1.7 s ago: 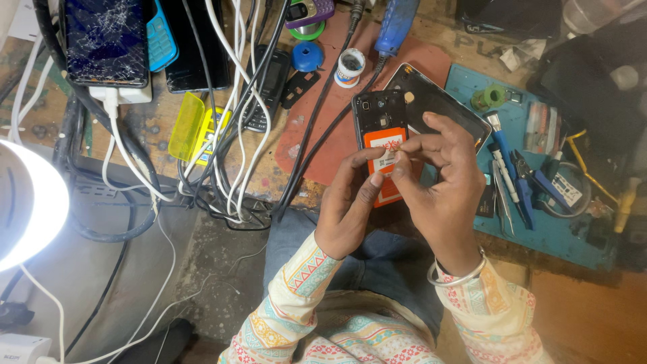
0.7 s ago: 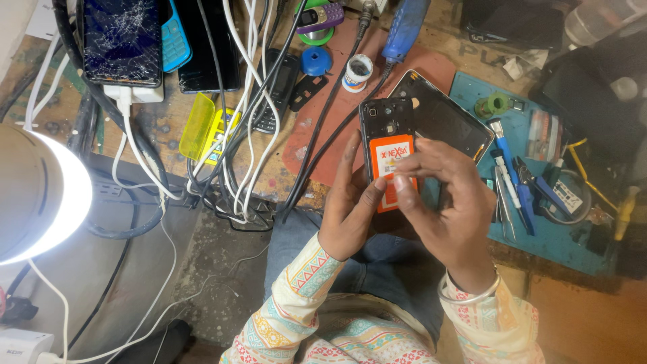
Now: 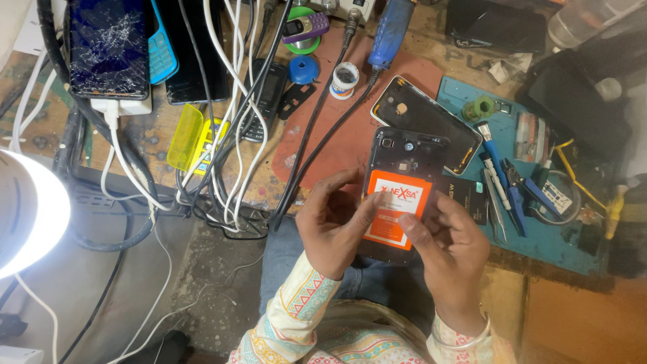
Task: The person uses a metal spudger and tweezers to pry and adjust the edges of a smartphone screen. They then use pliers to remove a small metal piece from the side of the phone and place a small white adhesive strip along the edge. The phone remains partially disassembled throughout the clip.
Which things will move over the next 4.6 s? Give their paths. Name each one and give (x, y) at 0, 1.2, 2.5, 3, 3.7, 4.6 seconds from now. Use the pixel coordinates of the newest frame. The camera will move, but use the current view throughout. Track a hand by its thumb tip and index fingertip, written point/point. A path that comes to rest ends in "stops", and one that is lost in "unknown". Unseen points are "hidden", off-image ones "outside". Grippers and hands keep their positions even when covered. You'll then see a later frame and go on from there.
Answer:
black smartphone with orange battery: (400, 197) (421, 210) (387, 183) (381, 192) (378, 194) (383, 202)
left hand: (377, 202)/(356, 170) (362, 218)/(371, 214) (367, 204)/(367, 199) (378, 215)/(340, 132) (373, 216)/(339, 127) (381, 216)/(358, 143)
right hand: (408, 220)/(420, 187) (437, 229)/(438, 199) (375, 220)/(393, 153) (378, 234)/(394, 171) (378, 244)/(396, 202) (405, 200)/(401, 197)

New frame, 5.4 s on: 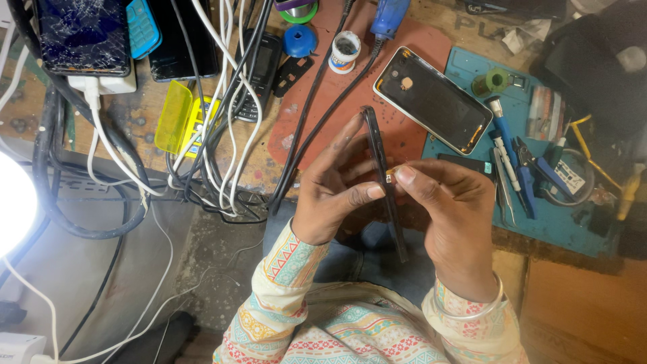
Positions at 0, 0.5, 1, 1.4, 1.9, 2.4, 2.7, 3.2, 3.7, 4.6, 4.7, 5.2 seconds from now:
left hand: (379, 194)/(359, 122) (380, 193)/(359, 121) (392, 191)/(359, 118) (392, 191)/(358, 119) (391, 188)/(353, 115) (391, 189)/(349, 111) (390, 190)/(346, 110) (391, 191)/(342, 112) stops

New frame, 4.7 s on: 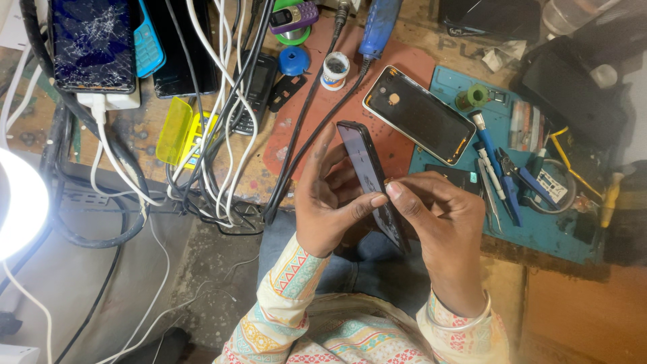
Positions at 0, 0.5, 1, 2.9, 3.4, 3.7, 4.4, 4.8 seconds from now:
black smartphone with orange battery: (373, 187) (371, 187) (365, 194) (358, 182) (353, 184) (350, 186) (352, 190) (350, 192)
left hand: (380, 201)/(331, 126) (377, 201)/(331, 127) (359, 200)/(330, 127) (349, 188)/(318, 124) (345, 189)/(314, 125) (343, 191)/(314, 129) (344, 198)/(314, 131) (343, 198)/(314, 131)

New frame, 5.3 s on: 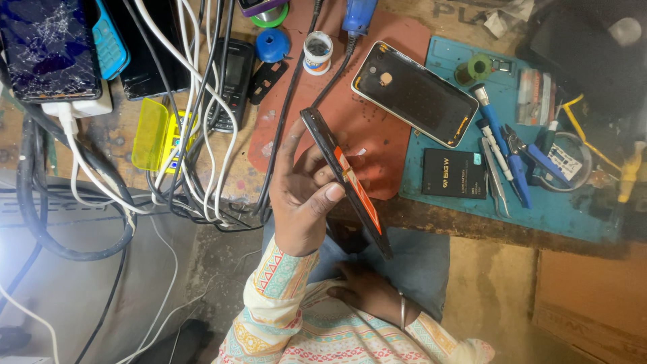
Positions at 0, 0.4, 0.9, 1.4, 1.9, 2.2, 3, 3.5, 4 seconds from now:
black smartphone with orange battery: (347, 182) (341, 184) (352, 180) (351, 156) (339, 141) (340, 142) (332, 150) (327, 155) (327, 156)
left hand: (340, 192)/(306, 122) (333, 193)/(299, 126) (346, 184)/(308, 116) (384, 204)/(317, 118) (355, 174)/(305, 103) (336, 155)/(300, 104) (361, 188)/(302, 108) (352, 188)/(303, 116) (348, 190)/(302, 121)
right hand: (330, 293)/(334, 268) (329, 293)/(335, 276) (383, 269)/(402, 229) (382, 233)/(397, 212) (410, 215)/(423, 203) (412, 218)/(423, 207) (408, 217)/(418, 207) stops

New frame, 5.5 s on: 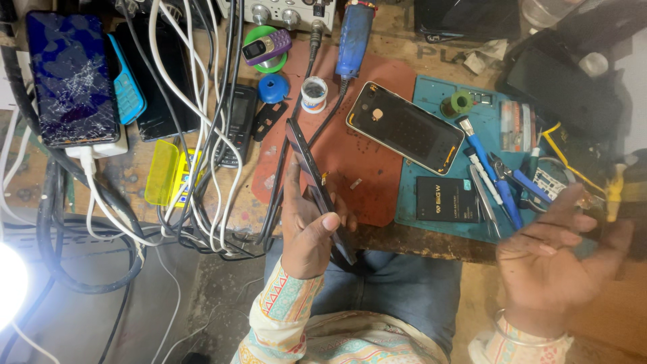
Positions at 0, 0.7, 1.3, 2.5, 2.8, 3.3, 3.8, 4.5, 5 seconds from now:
black smartphone with orange battery: (320, 191) (317, 191) (317, 194) (314, 195) (330, 191) stops
curved metal tweezers: (485, 202) (485, 202) (485, 202) (485, 202) (485, 200) (487, 200) (517, 225) (490, 249) (474, 250)
left hand: (335, 220)/(299, 153) (330, 221)/(298, 154) (327, 223)/(297, 157) (327, 224)/(301, 158) (356, 220)/(298, 155) (365, 223)/(304, 151) stops
right hand: (631, 232)/(579, 206) (625, 253)/(585, 270) (495, 308)/(407, 310) (562, 239)/(541, 225) (487, 221)/(502, 211) (489, 222)/(502, 207) (488, 243)/(512, 214) (465, 234)/(486, 233) (455, 227)/(475, 233)

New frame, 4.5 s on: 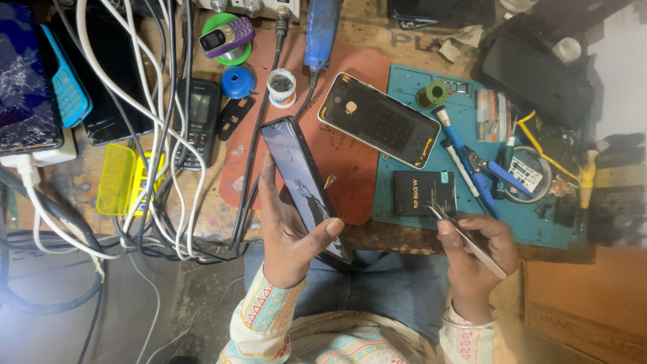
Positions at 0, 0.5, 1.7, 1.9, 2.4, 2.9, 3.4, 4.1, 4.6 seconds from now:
black smartphone with orange battery: (307, 190) (307, 187) (294, 161) (295, 163) (296, 174) (330, 195) (328, 203) (316, 204) (319, 194)
curved metal tweezers: (468, 242) (453, 243) (444, 226) (443, 227) (448, 232) (438, 275) hidden hidden hidden
left hand: (339, 223)/(274, 151) (340, 219)/(274, 147) (316, 197)/(275, 131) (318, 198)/(273, 129) (317, 210)/(273, 140) (345, 235)/(310, 146) (344, 245)/(306, 154) (337, 244)/(288, 159) (351, 234)/(288, 146)
right hand: (445, 226)/(466, 223) (435, 218)/(455, 224) (425, 198)/(446, 205) (422, 198)/(444, 205) (429, 206)/(447, 214) (455, 268)/(437, 265) (370, 186)/(373, 196) (370, 219)/(374, 219) (411, 326)/(402, 297)

